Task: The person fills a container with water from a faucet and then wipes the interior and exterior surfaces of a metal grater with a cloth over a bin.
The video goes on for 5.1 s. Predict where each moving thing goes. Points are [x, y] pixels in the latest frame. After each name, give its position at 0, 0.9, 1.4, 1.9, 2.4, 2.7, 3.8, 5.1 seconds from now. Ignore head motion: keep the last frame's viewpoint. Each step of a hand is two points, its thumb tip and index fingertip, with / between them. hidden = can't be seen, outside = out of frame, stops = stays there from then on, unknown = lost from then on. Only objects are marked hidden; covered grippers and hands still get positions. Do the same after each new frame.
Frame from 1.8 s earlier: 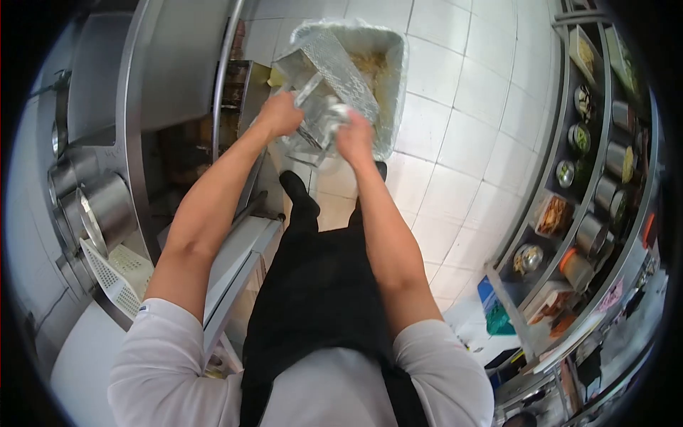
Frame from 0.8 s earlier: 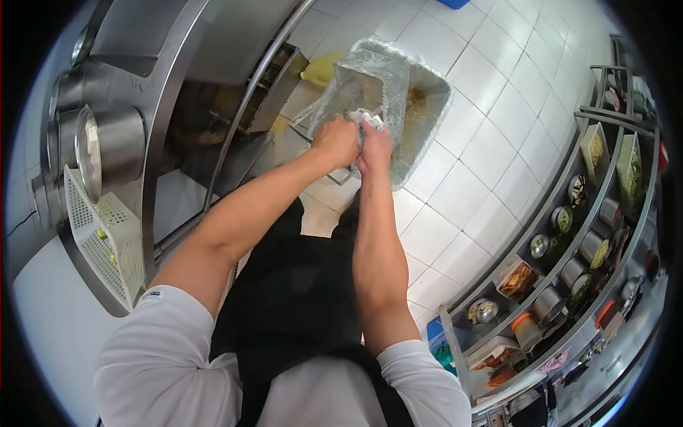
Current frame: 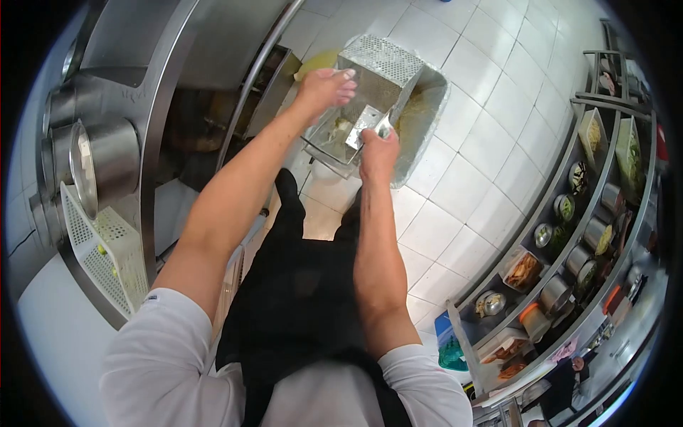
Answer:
perforated metal basket with handles: [368, 94] [389, 119] [364, 141] [353, 140] [364, 125] [364, 122] [354, 123] [362, 113]
soapy green scouring pad: [381, 128] [435, 176] [388, 127] [385, 132] [417, 155] [444, 156] [371, 134] [325, 127]
left hand: [351, 73]/[350, 79] [381, 87]/[389, 92] [368, 111]/[350, 118] [368, 104]/[348, 110] [326, 51]/[335, 59] [291, 84]/[312, 89] [300, 142]/[317, 129] [308, 141]/[324, 135]
right hand: [366, 129]/[371, 122] [430, 180]/[440, 163] [384, 139]/[384, 123] [380, 138]/[387, 130] [416, 165]/[422, 152] [441, 165]/[454, 154] [377, 157]/[372, 128] [331, 149]/[324, 129]

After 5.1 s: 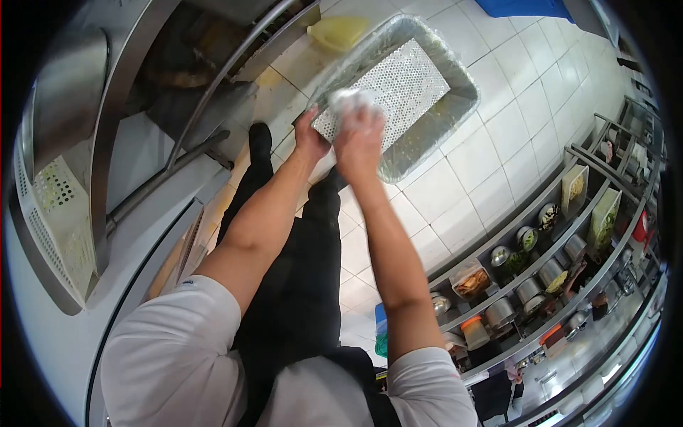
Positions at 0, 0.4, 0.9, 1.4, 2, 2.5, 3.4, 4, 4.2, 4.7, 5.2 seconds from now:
perforated metal basket with handles: [384, 96] [385, 97] [384, 100] [378, 103] [375, 104] [380, 108] [381, 103] [387, 101] [385, 104] [393, 122] [401, 130]
soapy green scouring pad: [350, 102] [335, 118] [371, 138] [389, 118] [403, 71] [414, 55] [441, 78] [377, 139] [442, 98] [425, 63] [449, 61]
left hand: [314, 108]/[332, 105] [318, 106]/[336, 106] [319, 104]/[336, 102] [320, 105]/[333, 103] [321, 107]/[339, 108] [325, 110]/[338, 110] [323, 110]/[340, 109] [327, 108]/[345, 108] [326, 108]/[341, 109] [347, 110]/[352, 109] [348, 113]/[359, 117]
right hand: [348, 130]/[348, 104] [333, 146]/[331, 123] [370, 157]/[375, 135] [384, 136]/[391, 116] [395, 89]/[402, 70] [413, 66]/[415, 51] [437, 93]/[440, 80] [381, 155]/[383, 137] [438, 110]/[440, 96] [429, 77]/[429, 60] [429, 69]/[430, 71]

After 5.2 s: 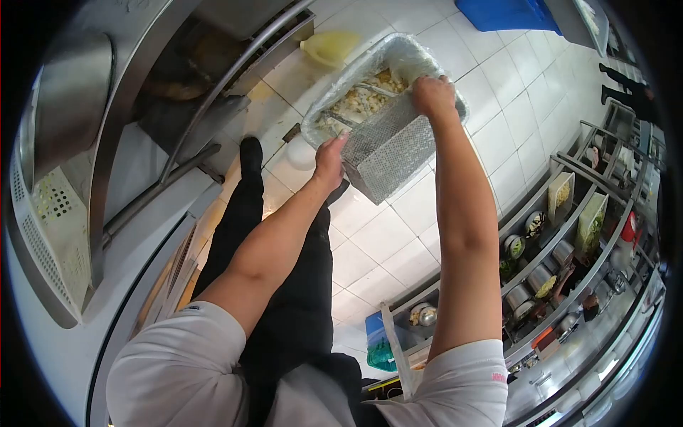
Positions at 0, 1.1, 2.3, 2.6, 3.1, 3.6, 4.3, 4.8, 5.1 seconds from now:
perforated metal basket with handles: [393, 147] [351, 109] [341, 104] [337, 100] [330, 102] [325, 109] [337, 111] [315, 104] [316, 102]
soapy green scouring pad: [440, 80] [414, 183] [387, 156] [365, 153] [408, 123] [407, 124] [402, 184] [378, 194] [364, 200]
left hand: [342, 131]/[352, 135] [295, 111]/[321, 111] [290, 116]/[308, 114] [290, 118]/[306, 117] [288, 119]/[307, 118] [294, 128]/[308, 129] [298, 127]/[311, 125] [289, 128]/[297, 128] [289, 133]/[295, 133]
right hand: [420, 88]/[422, 89] [414, 187]/[423, 176] [379, 165]/[376, 165] [364, 164]/[369, 152] [403, 137]/[415, 125] [416, 116]/[415, 108] [401, 189]/[407, 175] [315, 152]/[320, 144] [312, 156]/[316, 149]

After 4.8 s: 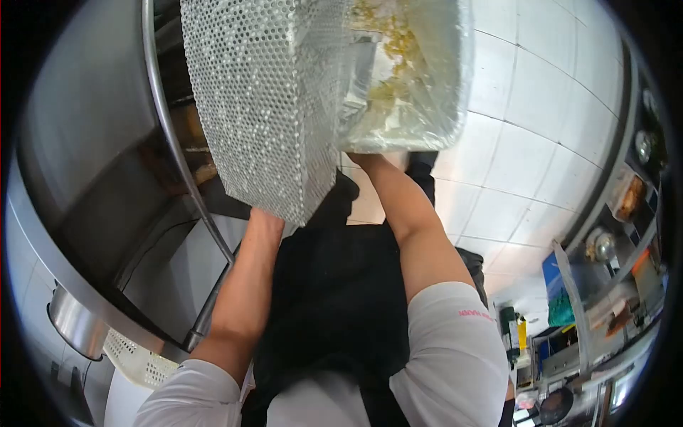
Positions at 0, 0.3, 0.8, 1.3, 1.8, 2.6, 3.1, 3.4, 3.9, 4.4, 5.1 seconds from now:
perforated metal basket with handles: [267, 96] [267, 94] [270, 89] [293, 92] [308, 88] [317, 94] [322, 98] [320, 95] [304, 89] [285, 85] [283, 82]
soapy green scouring pad: [414, 159] [405, 178] [394, 203] outside [362, 21] outside outside outside outside [357, 89] [355, 90]
left hand: [260, 150]/[280, 135] [263, 154]/[283, 142] [254, 150]/[278, 129] [258, 142]/[281, 120] [270, 145]/[289, 125] [273, 140]/[287, 123] [279, 143]/[291, 128] [272, 140]/[286, 124] [265, 139]/[284, 120] [256, 145]/[280, 123] [266, 145]/[288, 127]
right hand: [350, 128]/[347, 116] [360, 131]/[358, 119] [409, 218]/[408, 186] outside [382, 47]/[369, 6] outside outside outside outside [360, 104]/[364, 79] [363, 92]/[351, 85]

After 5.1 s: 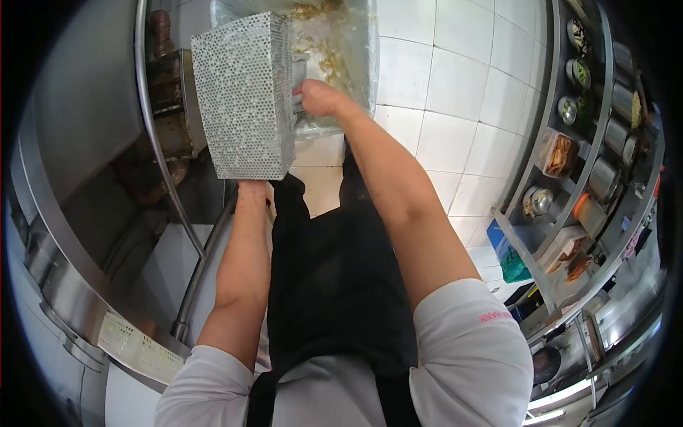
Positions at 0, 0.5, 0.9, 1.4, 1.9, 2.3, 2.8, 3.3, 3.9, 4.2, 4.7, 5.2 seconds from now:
perforated metal basket with handles: [245, 96] [255, 91] [285, 82] [284, 127] [279, 125] [297, 119] [272, 141] [252, 145] [264, 138] stops
soapy green scouring pad: [298, 98] [334, 84] [422, 57] [259, 72] [253, 48] [311, 5] [331, 64] [321, 90] [328, 59] [317, 81] [321, 79] [319, 58]
left hand: [234, 143]/[249, 129] [224, 144]/[237, 123] [214, 135]/[228, 115] [224, 148]/[241, 146] [230, 144]/[245, 147] [222, 147]/[234, 149] [199, 136]/[206, 145] [211, 113]/[203, 125] [221, 101]/[211, 109] stops
right hand: [303, 99]/[295, 95] [337, 91]/[336, 75] [433, 69]/[440, 38] [296, 44]/[265, 62] [267, 35]/[251, 40] outside [345, 66]/[340, 55] [336, 88]/[336, 78] [325, 65]/[345, 61] [311, 69]/[308, 72] [315, 64]/[313, 65] [312, 53]/[313, 48]

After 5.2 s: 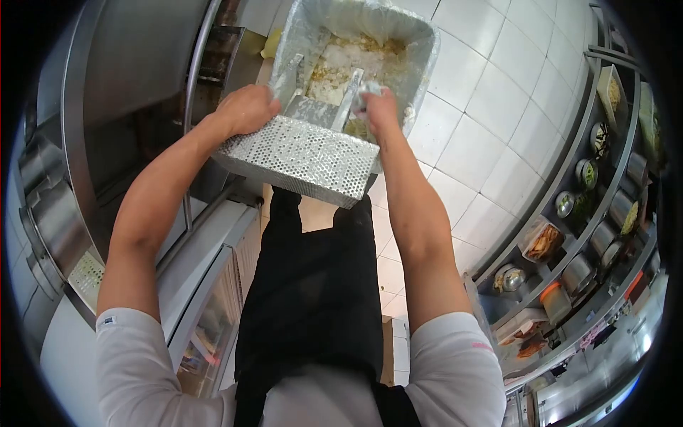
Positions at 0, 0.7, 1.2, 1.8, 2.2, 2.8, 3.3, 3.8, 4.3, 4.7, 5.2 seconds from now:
perforated metal basket with handles: [302, 153] [302, 153] [303, 152] [304, 153] [290, 155] [291, 151] [284, 150] [289, 154] [286, 153] [289, 154] [306, 155]
soapy green scouring pad: [368, 96] [351, 121] [351, 119] [371, 58] [312, 88] [316, 72] [321, 70] [306, 66] [336, 57] [294, 56] [335, 42]
right hand: [364, 90]/[366, 84] [359, 121]/[350, 117] [360, 126]/[351, 115] [371, 60]/[376, 50] [311, 82]/[311, 88] [317, 64]/[316, 60] [319, 66]/[322, 60] [312, 58]/[308, 54] [324, 51]/[334, 47] [302, 64]/[302, 54] [351, 43]/[350, 41]

